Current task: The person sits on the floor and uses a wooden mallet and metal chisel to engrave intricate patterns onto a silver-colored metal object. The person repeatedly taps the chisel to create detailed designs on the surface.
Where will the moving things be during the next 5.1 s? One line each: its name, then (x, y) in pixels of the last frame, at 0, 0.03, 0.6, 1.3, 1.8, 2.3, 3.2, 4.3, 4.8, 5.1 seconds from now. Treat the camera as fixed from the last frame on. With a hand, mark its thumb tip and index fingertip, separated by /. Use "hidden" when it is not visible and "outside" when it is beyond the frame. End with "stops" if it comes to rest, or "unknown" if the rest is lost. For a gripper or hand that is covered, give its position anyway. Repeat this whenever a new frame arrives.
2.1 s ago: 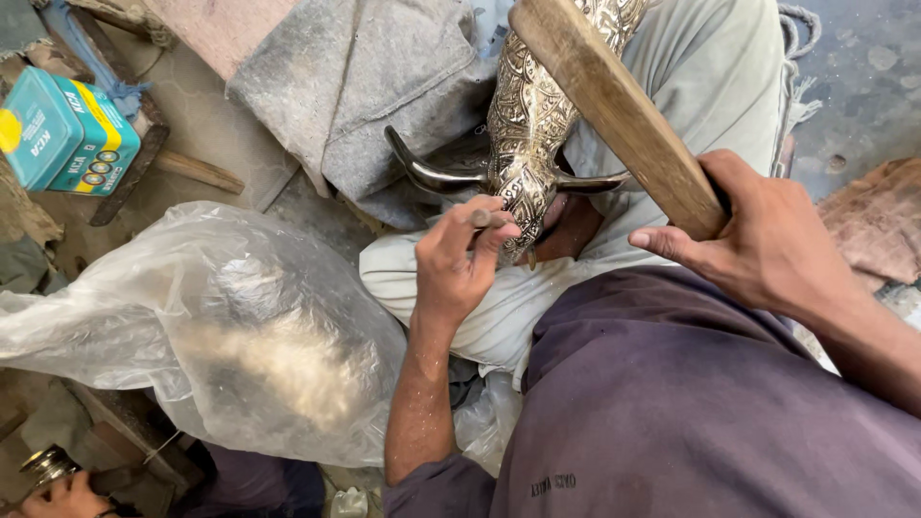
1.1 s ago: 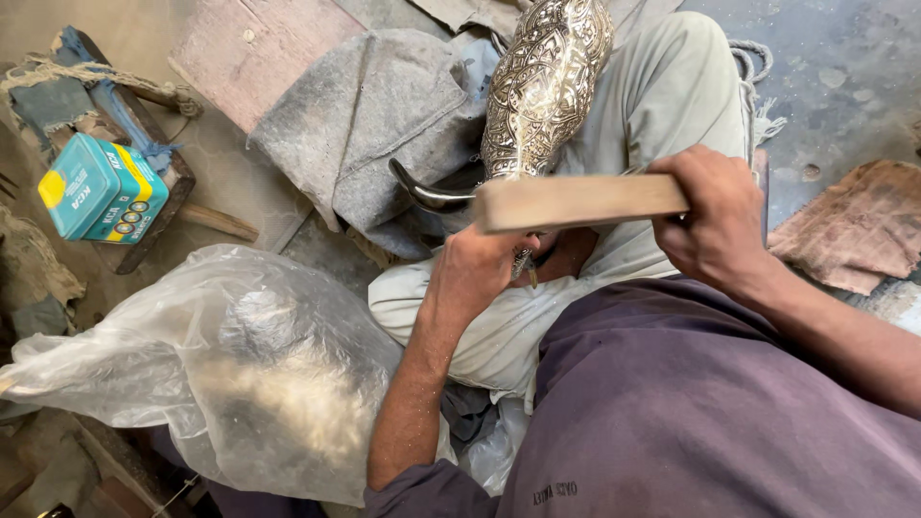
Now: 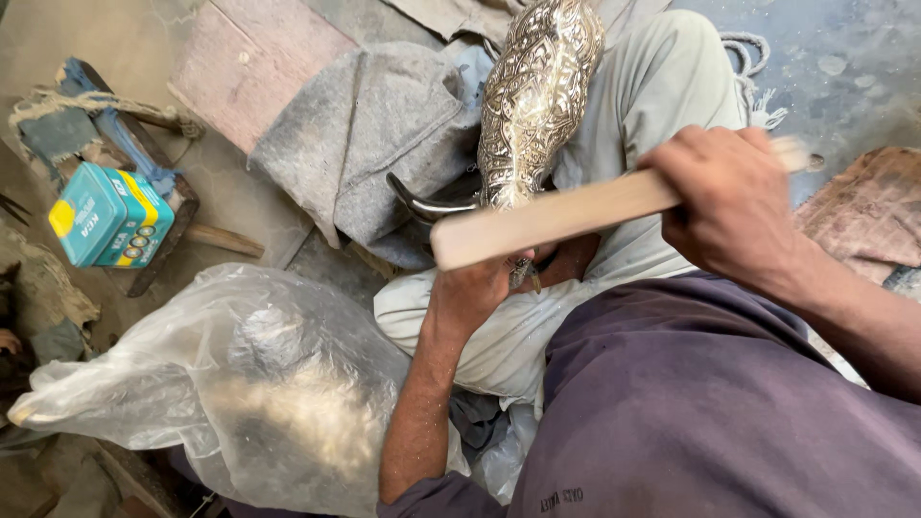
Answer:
wooden mallet stick: (619, 200) (626, 199) (605, 203) (723, 105) (619, 162) (612, 180) (638, 152) (624, 159) (581, 165) (598, 128)
small metal chisel: hidden hidden hidden (520, 237) (523, 235) (528, 240) (520, 228) (523, 230) (499, 237) (504, 236)
left hand: (513, 247)/(527, 237) (515, 247)/(527, 233) (505, 252)/(529, 227) (516, 249)/(520, 224) (509, 253)/(518, 222) (505, 257)/(517, 229) (519, 242)/(512, 217) (506, 253)/(515, 223) (509, 241)/(498, 226) (511, 244)/(502, 224)
right hand: (660, 194)/(659, 167) (655, 197)/(656, 167) (648, 217)/(648, 182) (627, 202)/(643, 169) (657, 194)/(641, 162) (646, 202)/(638, 170) (623, 235)/(642, 210) (607, 220)/(631, 178) (634, 216)/(650, 154) (592, 211)/(623, 141)

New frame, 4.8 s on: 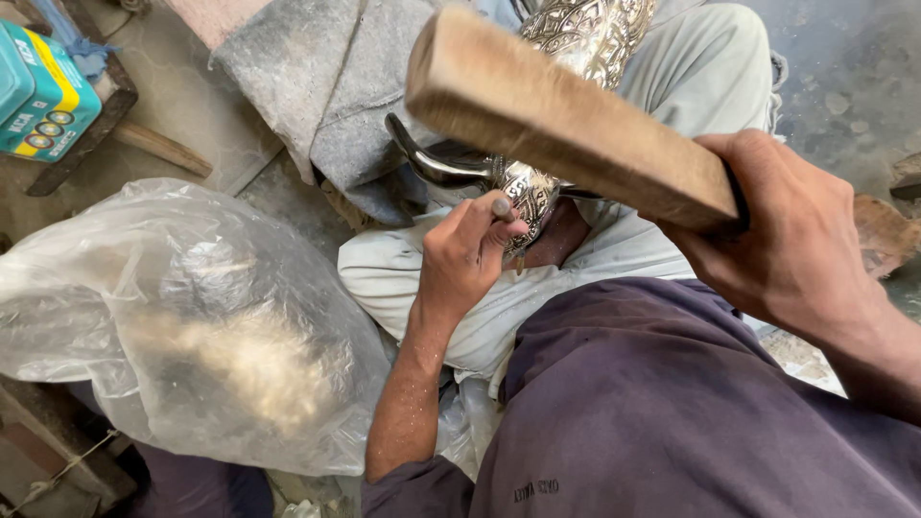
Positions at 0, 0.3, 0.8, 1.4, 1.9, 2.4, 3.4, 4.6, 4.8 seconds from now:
wooden mallet stick: (619, 151) (667, 114) (631, 182) (598, 188) (639, 184) (744, 72) (398, 100) (542, 49) (540, 44)
small metal chisel: (507, 211) (511, 212) hidden hidden hidden (441, 243) hidden hidden (495, 170)
left hand: (516, 218)/(509, 199) (515, 222)/(514, 198) (513, 224)/(522, 213) (514, 227)/(521, 222) (510, 247)/(503, 236) (460, 239)/(430, 225) (500, 161)/(491, 177) (513, 155)/(500, 171) (510, 155)/(500, 172)
right hand: (663, 219)/(701, 156) (634, 208)/(690, 136) (675, 176)/(685, 152) (676, 192)/(674, 151) (682, 172)/(676, 151) (702, 157)/(716, 129) (540, 40)/outside (558, 17)/outside (551, 16)/outside

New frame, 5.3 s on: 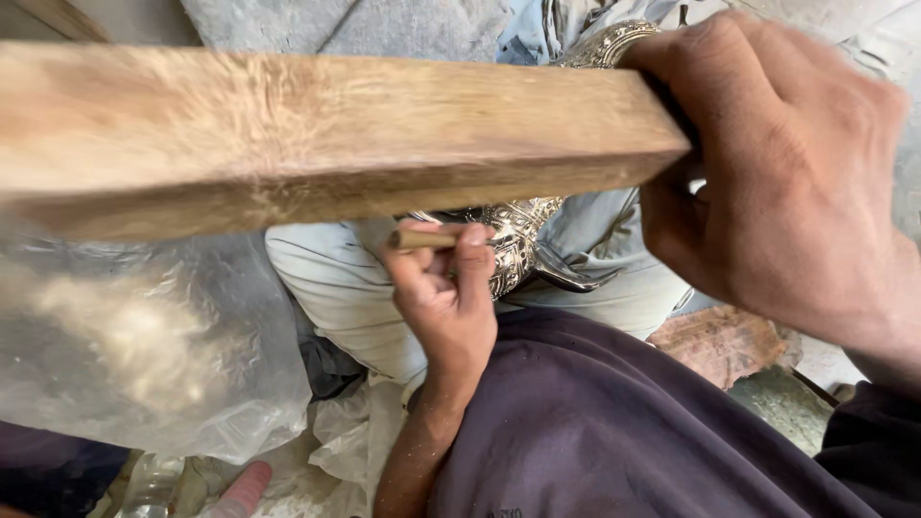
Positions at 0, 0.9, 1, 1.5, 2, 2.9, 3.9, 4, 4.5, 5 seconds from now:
wooden mallet stick: (475, 129) (434, 180) (570, 160) (518, 175) (575, 154) (548, 174) (526, 176) (586, 171) (584, 177) (609, 160)
small metal chisel: (443, 237) (465, 234) (468, 233) (472, 233) (476, 232) hidden hidden (487, 237) hidden hidden
left hand: (471, 247)/(447, 243) (494, 229)/(477, 239) (496, 228)/(476, 232) (492, 231)/(477, 227) (500, 226)/(484, 234) (505, 230)/(487, 219) (509, 239)/(496, 238) (514, 236)/(495, 235) (504, 241)/(491, 234) (487, 233)/(477, 225)
right hand: (653, 145)/(645, 73) (603, 141)/(614, 122) (614, 150)/(622, 120) (619, 152)/(616, 126) (612, 127)/(614, 98) (601, 166)/(618, 125) (618, 154)/(614, 125) (628, 150)/(620, 121) (625, 151)/(618, 120) (638, 150)/(667, 125)

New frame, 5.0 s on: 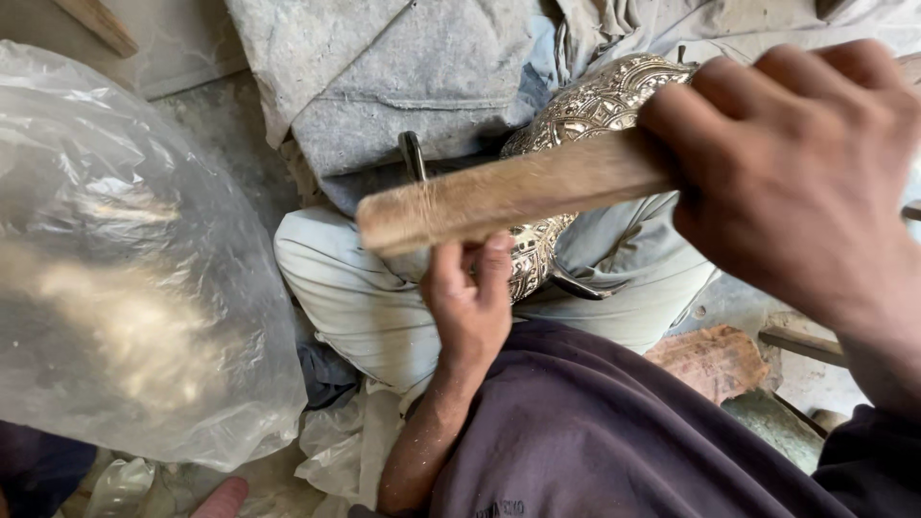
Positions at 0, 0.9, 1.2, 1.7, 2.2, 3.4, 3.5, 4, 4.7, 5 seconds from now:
wooden mallet stick: (626, 165) (565, 141) (557, 104) (564, 109) (578, 126) (574, 103) (559, 115) (551, 166) (497, 194) (466, 194)
small metal chisel: hidden (486, 242) (494, 237) (497, 239) (499, 239) (461, 259) (478, 242) (476, 241) hidden hidden
left hand: (500, 236)/(489, 229) (511, 242)/(495, 234) (525, 240)/(504, 230) (526, 241)/(504, 226) (524, 243)/(505, 221) (490, 256)/(460, 246) (511, 238)/(487, 234) (503, 235)/(478, 243) (501, 244)/(479, 243) (504, 247)/(486, 252)
right hand: (653, 156)/(682, 133) (594, 116)/(586, 92) (614, 121)/(570, 73) (663, 125)/(616, 94) (651, 114)/(625, 77) (670, 151)/(665, 64) (674, 146)/(657, 66) (578, 131)/(564, 102) (583, 131)/(571, 121) (588, 154)/(557, 131)

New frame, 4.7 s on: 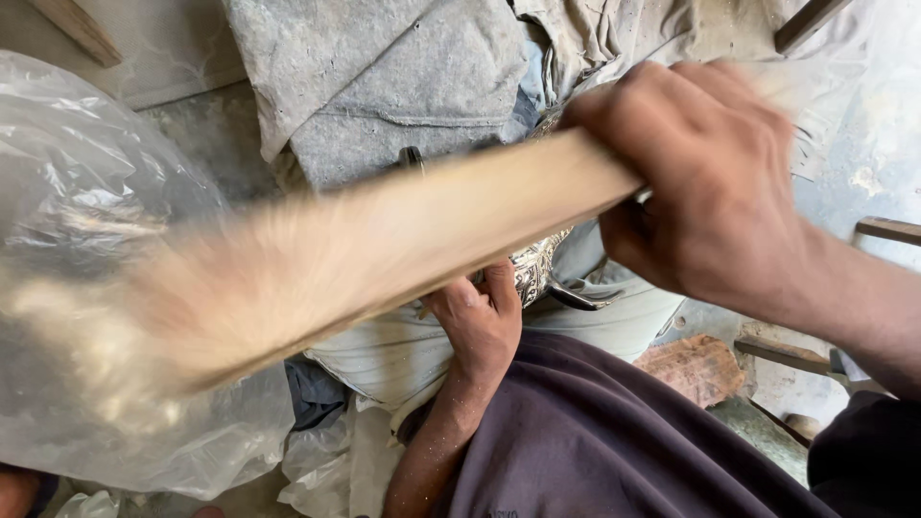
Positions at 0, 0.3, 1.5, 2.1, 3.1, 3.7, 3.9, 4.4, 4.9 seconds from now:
wooden mallet stick: (504, 201) (473, 201) (614, 185) (593, 202) (663, 129) (676, 186) (684, 201) (661, 143) (683, 50)
small metal chisel: hidden hidden hidden hidden (497, 227) (509, 223) (510, 230) (496, 197) (522, 195)
left hand: (499, 252)/(476, 251) (501, 256)/(483, 260) (504, 256)/(487, 250) (500, 256)/(490, 262) (526, 238)/(501, 203) (535, 241)/(513, 217) (535, 244)/(515, 228) (525, 211)/(495, 163) (552, 205)/(522, 196)
right hand: (588, 143)/(578, 132) (592, 165)/(565, 142) (590, 166)/(601, 141) (632, 181)/(647, 161) (726, 155)/(738, 104) (683, 182)/(686, 159) (686, 200)/(683, 181) (661, 221)/(700, 183) (695, 135)/(740, 44)

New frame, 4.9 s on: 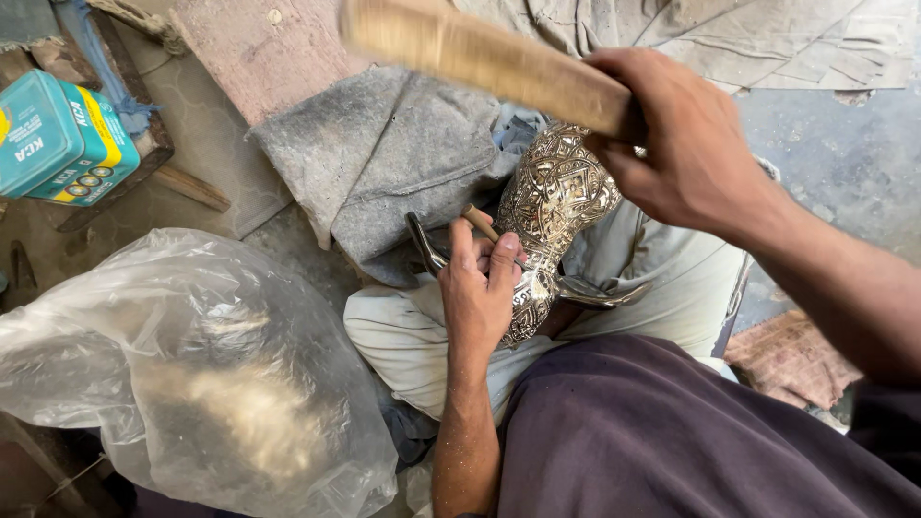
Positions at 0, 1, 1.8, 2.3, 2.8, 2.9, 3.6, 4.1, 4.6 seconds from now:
wooden mallet stick: (554, 83) (526, 104) (534, 115) (491, 139) (530, 128) (507, 130) (556, 127) (513, 73) (559, 96)
small metal chisel: (489, 230) (484, 222) (464, 254) (459, 259) (461, 255) (461, 251) (472, 249) (473, 234) (471, 231)
left hand: (514, 232)/(494, 229) (508, 225)/(487, 217) (492, 243)/(467, 262) (481, 247)/(461, 254) (485, 246)/(462, 248) (485, 243)/(464, 253) (497, 241)/(477, 257) (495, 234)/(478, 239) (496, 228)/(477, 239)
right hand: (599, 141)/(596, 62) (574, 103)/(568, 92) (579, 96)/(539, 80) (510, 98)/(509, 89) (527, 101)/(509, 90) (512, 108)/(510, 94) (564, 91)/(555, 91) (608, 66)/(569, 49) (572, 73)/(554, 60)

